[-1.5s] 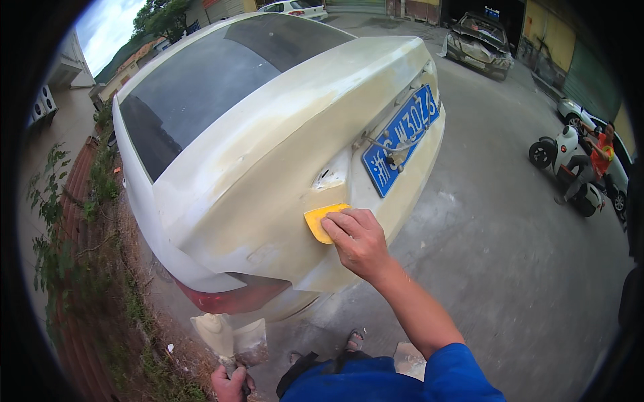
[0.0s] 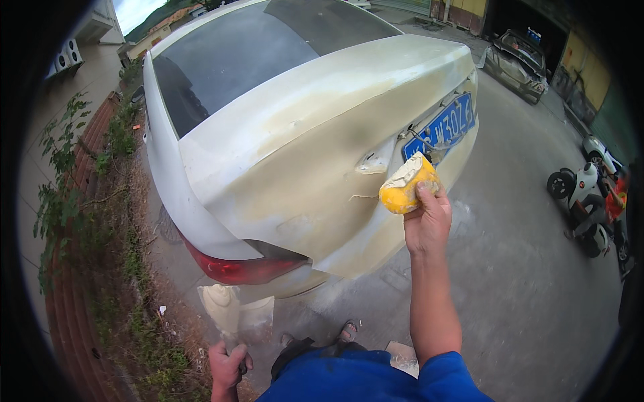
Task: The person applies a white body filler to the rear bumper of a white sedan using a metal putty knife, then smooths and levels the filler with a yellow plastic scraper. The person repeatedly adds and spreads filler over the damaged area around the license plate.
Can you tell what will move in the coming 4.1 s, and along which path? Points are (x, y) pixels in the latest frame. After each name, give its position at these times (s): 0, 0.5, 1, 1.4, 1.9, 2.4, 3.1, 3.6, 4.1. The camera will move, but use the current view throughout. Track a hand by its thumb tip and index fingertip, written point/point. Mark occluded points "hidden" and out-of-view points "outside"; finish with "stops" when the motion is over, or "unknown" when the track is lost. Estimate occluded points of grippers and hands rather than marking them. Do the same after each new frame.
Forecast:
yellow plastic scraper: (406, 186) (374, 164) (373, 173) (371, 176) (372, 176) (384, 171) (414, 171) (388, 178) (395, 167)
right hand: (422, 181)/(423, 164) (381, 171)/(375, 154) (392, 179)/(376, 165) (390, 183)/(374, 170) (393, 181)/(375, 170) (403, 174)/(388, 167) (417, 179)/(410, 168) (400, 181)/(390, 169) (408, 172)/(396, 159)

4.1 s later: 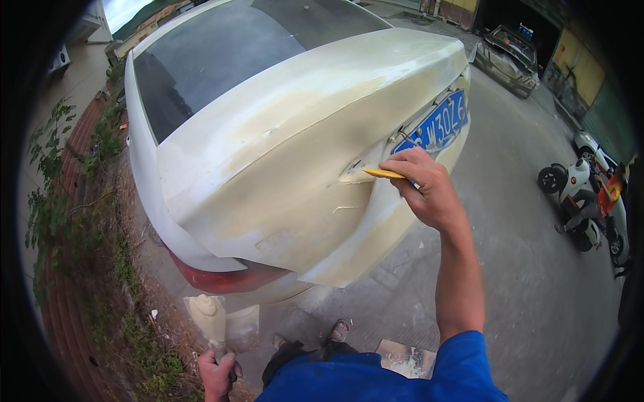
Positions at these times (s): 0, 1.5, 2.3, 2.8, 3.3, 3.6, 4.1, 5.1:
yellow plastic scraper: (383, 174) (355, 211) (307, 249) (374, 257) (373, 255) (374, 248) (300, 254) (331, 342)
metal putty knife with handle: (207, 318) (199, 309) (199, 314) (202, 328) (196, 328) (195, 326) (201, 323) (297, 357)
wide metal scraper blade: (243, 327) (233, 319) (234, 322) (238, 335) (233, 335) (232, 332) (240, 335) (321, 372)
left hand: (230, 354)/(231, 357) (221, 347)/(222, 347) (220, 352)/(223, 351) (227, 362)/(227, 364) (223, 366)/(226, 365) (221, 364)/(223, 364) (227, 363)/(230, 363) (289, 389)/(289, 383)
right hand: (398, 180)/(385, 166) (357, 213)/(363, 194) (317, 252)/(318, 232) (388, 256)/(387, 238) (381, 255)/(381, 240) (382, 248)/(383, 236) (302, 269)/(304, 248) (335, 357)/(336, 349)

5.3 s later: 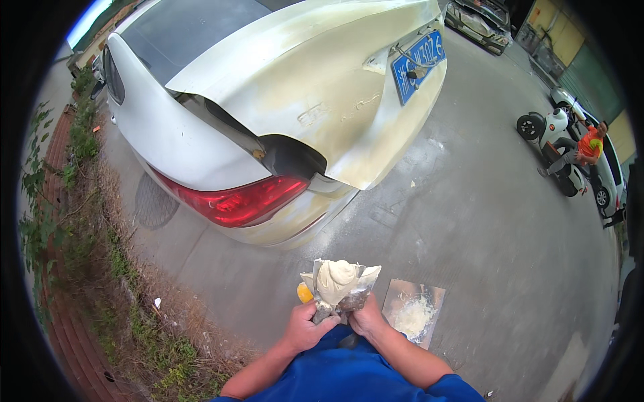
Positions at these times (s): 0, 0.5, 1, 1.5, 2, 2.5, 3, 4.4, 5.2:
yellow plastic scraper: (305, 292) (317, 282) (332, 284) (311, 292) (311, 290) (302, 297) (298, 297) (310, 300) (316, 297)
metal putty knife with handle: (334, 283) (314, 252) (294, 287) (270, 294) (272, 293) (260, 298) (255, 293) (267, 302) (272, 301)
wide metal scraper blade: (359, 286) (348, 253) (415, 142) (367, 83) (344, 97) (354, 149) (356, 158) (367, 83) (363, 84)
left hand: (337, 319)/(334, 309) (342, 287)/(341, 288) (333, 310)/(337, 304) (312, 315)/(317, 309) (313, 313)/(317, 308) (304, 318)/(308, 312) (295, 318)/(300, 314) (309, 320)/(313, 317) (316, 317)/(320, 312)
right hand: (342, 290)/(339, 281) (358, 270)/(349, 262) (428, 151)/(423, 141) (382, 96)/(369, 82) (359, 118)/(342, 105) (363, 172)/(352, 158) (374, 151)/(371, 141) (377, 104)/(371, 87) (372, 108)/(365, 93)

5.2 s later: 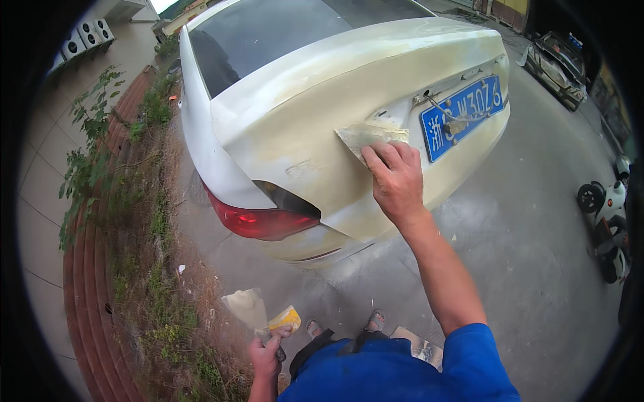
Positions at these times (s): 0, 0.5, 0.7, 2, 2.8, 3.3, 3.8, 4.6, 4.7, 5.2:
yellow plastic scraper: (285, 321) (285, 325) (286, 325) (293, 330) (280, 325) (276, 323) (267, 321) (246, 319) (243, 318) (249, 319)
metal putty knife with handle: (248, 309) (247, 312) (248, 313) (258, 320) (244, 314) (242, 308) (241, 303) (223, 300) stops
wide metal scraper blade: (370, 139) (363, 201) (384, 166) (365, 145) (359, 210) (359, 217) (356, 221) (328, 190) (327, 197) (321, 188)
left hand: (278, 337)/(282, 334) (278, 340)/(283, 337) (279, 341)/(283, 338) (287, 347)/(292, 345) (273, 341)/(278, 341) (266, 338)/(272, 337) (256, 334)/(262, 334) (238, 331)/(243, 330) (236, 331)/(241, 330) (241, 335)/(246, 334)
right hand: (377, 166)/(367, 150) (371, 217)/(363, 204) (391, 191)/(385, 175) (376, 170)/(363, 153) (369, 229)/(362, 217) (372, 216)/(375, 204) (373, 215)/(376, 204) (339, 216)/(327, 203) (335, 216)/(323, 203) (329, 214)/(316, 200)

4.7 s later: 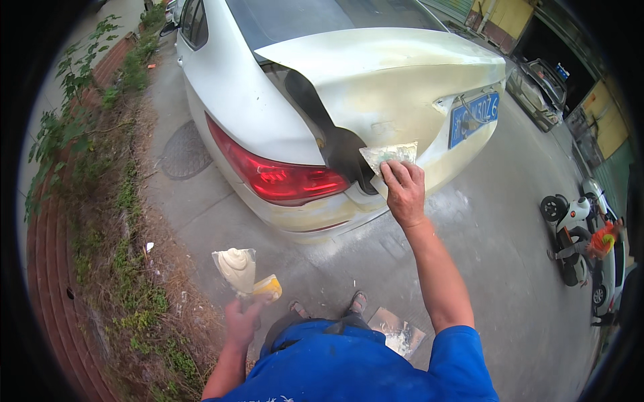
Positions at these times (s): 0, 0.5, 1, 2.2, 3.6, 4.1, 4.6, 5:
yellow plastic scraper: (267, 289) (274, 290) (282, 288) (334, 268) (318, 281) (338, 286) (357, 292) (361, 282)
metal putty knife with handle: (236, 269) (240, 272) (246, 274) (306, 232) (289, 247) (313, 253) (329, 267) (337, 252)
wide metal scraper blade: (387, 158) (384, 149) (386, 174) (437, 122) (413, 155) (420, 188) (431, 147) (437, 136)
left hand: (258, 305)/(264, 304) (266, 308)/(272, 307) (274, 309)/(280, 306) (318, 269)/(318, 281) (296, 286)/(308, 295) (320, 290)/(327, 300) (344, 296)/(343, 309) (346, 287)/(351, 290)
right hand: (390, 176)/(385, 162) (385, 173)/(380, 158) (385, 196)/(381, 184) (444, 138)/(440, 124) (428, 151)/(428, 144) (433, 189)/(430, 180) (437, 144)/(429, 138) (445, 138)/(437, 132)

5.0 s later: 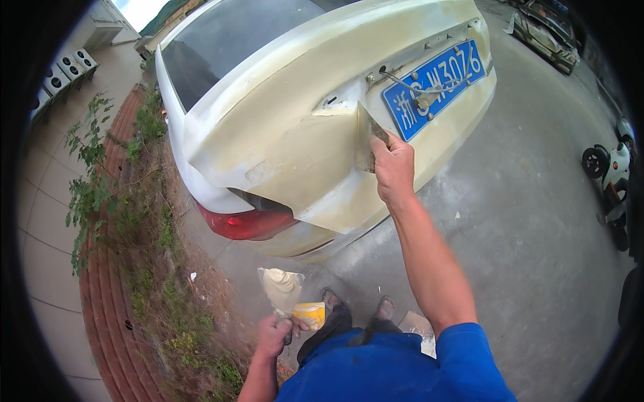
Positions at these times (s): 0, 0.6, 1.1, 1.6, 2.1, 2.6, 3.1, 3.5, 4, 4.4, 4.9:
yellow plastic scraper: (309, 316) (315, 302) (293, 300) (263, 283) (258, 267) (365, 284) (468, 287) (472, 284) (448, 157) (355, 38) (390, 26)
metal putty knife with handle: (282, 288) (288, 273) (266, 276) (247, 260) (243, 242) (355, 235) (409, 224) (416, 233) (242, 245) (150, 240) (141, 211)
wide metal scraper blade: (369, 138) (387, 213) (395, 188) (342, 52) (289, 175) (389, 256) (425, 255) (417, 276) (299, 272) (198, 240) (185, 212)
left hand: (289, 322)/(300, 323) (297, 310)/(309, 311) (276, 308)/(287, 311) (246, 287)/(257, 293) (236, 274)/(251, 278) (344, 284)/(351, 278) (394, 272)/(392, 271) (395, 277)/(388, 277) (260, 287)/(261, 290) (180, 263)/(184, 265) (166, 225)/(172, 235)
right hand: (380, 136)/(370, 131) (401, 212)/(394, 201) (409, 189)/(403, 174) (345, 42)/(342, 38) (301, 174)/(309, 153) (382, 273)/(392, 259) (483, 295)/(477, 285) (478, 294)/(482, 281) (461, 166)/(460, 146) (374, 48)/(353, 35) (383, 16)/(391, 22)

